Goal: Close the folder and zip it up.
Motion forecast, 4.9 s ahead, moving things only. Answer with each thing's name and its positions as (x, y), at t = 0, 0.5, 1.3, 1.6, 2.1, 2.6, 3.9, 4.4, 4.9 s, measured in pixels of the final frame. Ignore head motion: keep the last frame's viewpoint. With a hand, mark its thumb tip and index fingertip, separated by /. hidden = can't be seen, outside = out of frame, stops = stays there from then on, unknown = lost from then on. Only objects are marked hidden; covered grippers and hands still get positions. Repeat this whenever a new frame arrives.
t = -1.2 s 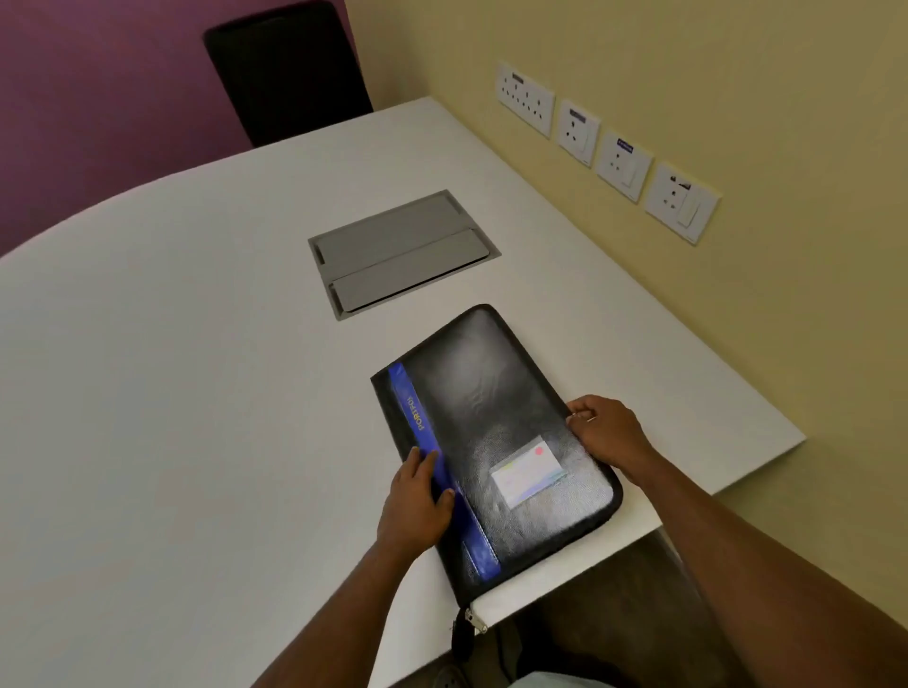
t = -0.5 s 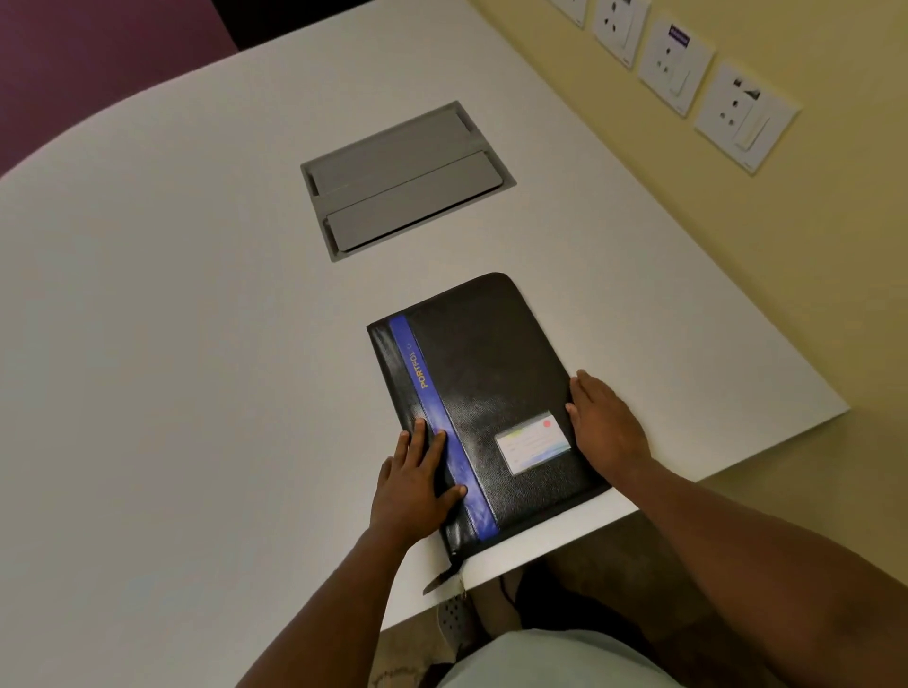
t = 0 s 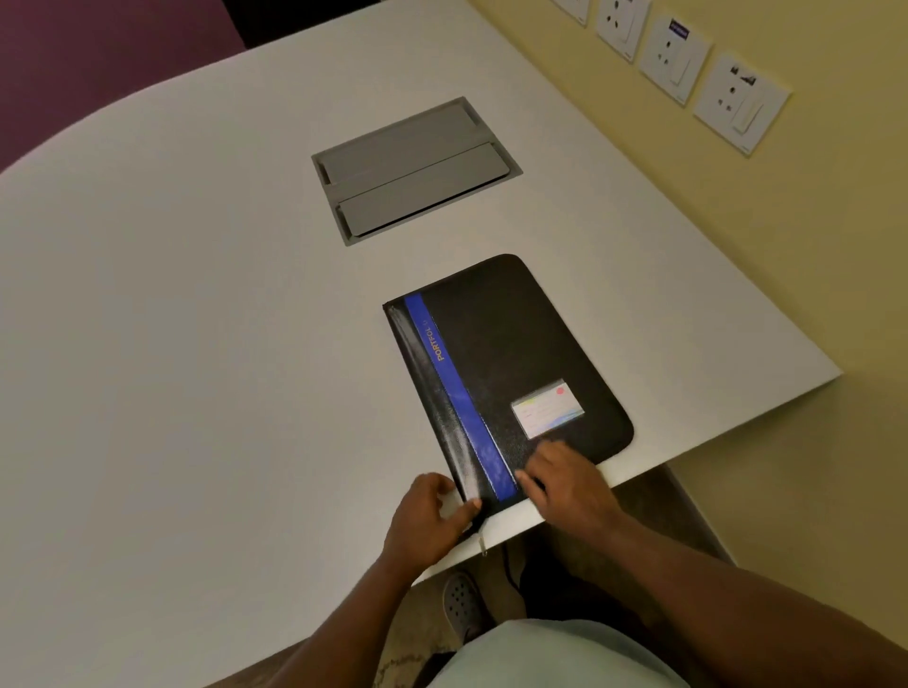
black zip folder with blue stripe: (504, 380) (502, 381) (501, 386) (503, 385) (505, 384) (508, 378) (489, 354) (474, 346) (470, 343)
left hand: (478, 498)/(455, 486) (465, 539)/(469, 525) (459, 532)/(460, 516) (458, 529)/(456, 515) (501, 421)/(444, 365) (503, 421)/(450, 355) (471, 406)/(438, 329) (456, 396)/(424, 319) (452, 395)/(420, 320)
right hand: (517, 474)/(527, 476) (474, 540)/(480, 530) (562, 492)/(574, 505) (617, 463)/(626, 483) (634, 448)/(648, 458) (634, 396)/(650, 396) (428, 263)/(435, 260) (420, 254)/(430, 256) (413, 252)/(421, 255)

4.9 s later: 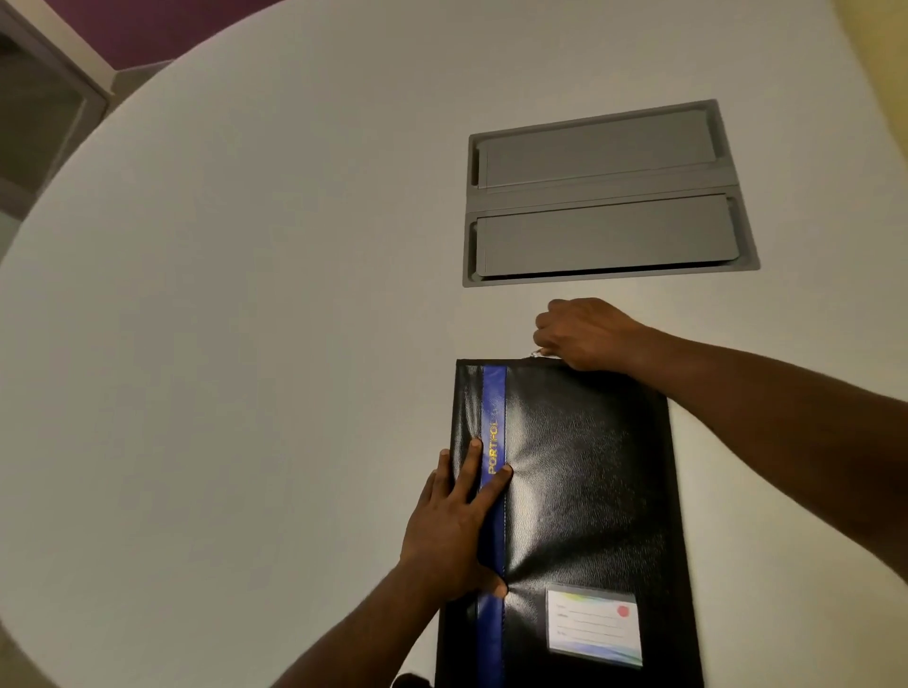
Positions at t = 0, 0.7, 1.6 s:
black zip folder with blue stripe: (565, 525) (566, 528) (536, 459)
left hand: (511, 585)/(511, 462) (513, 587)/(505, 459) (488, 494)/(479, 379)
right hand: (542, 343)/(551, 346) (521, 373)/(532, 349) (562, 434)/(589, 380)

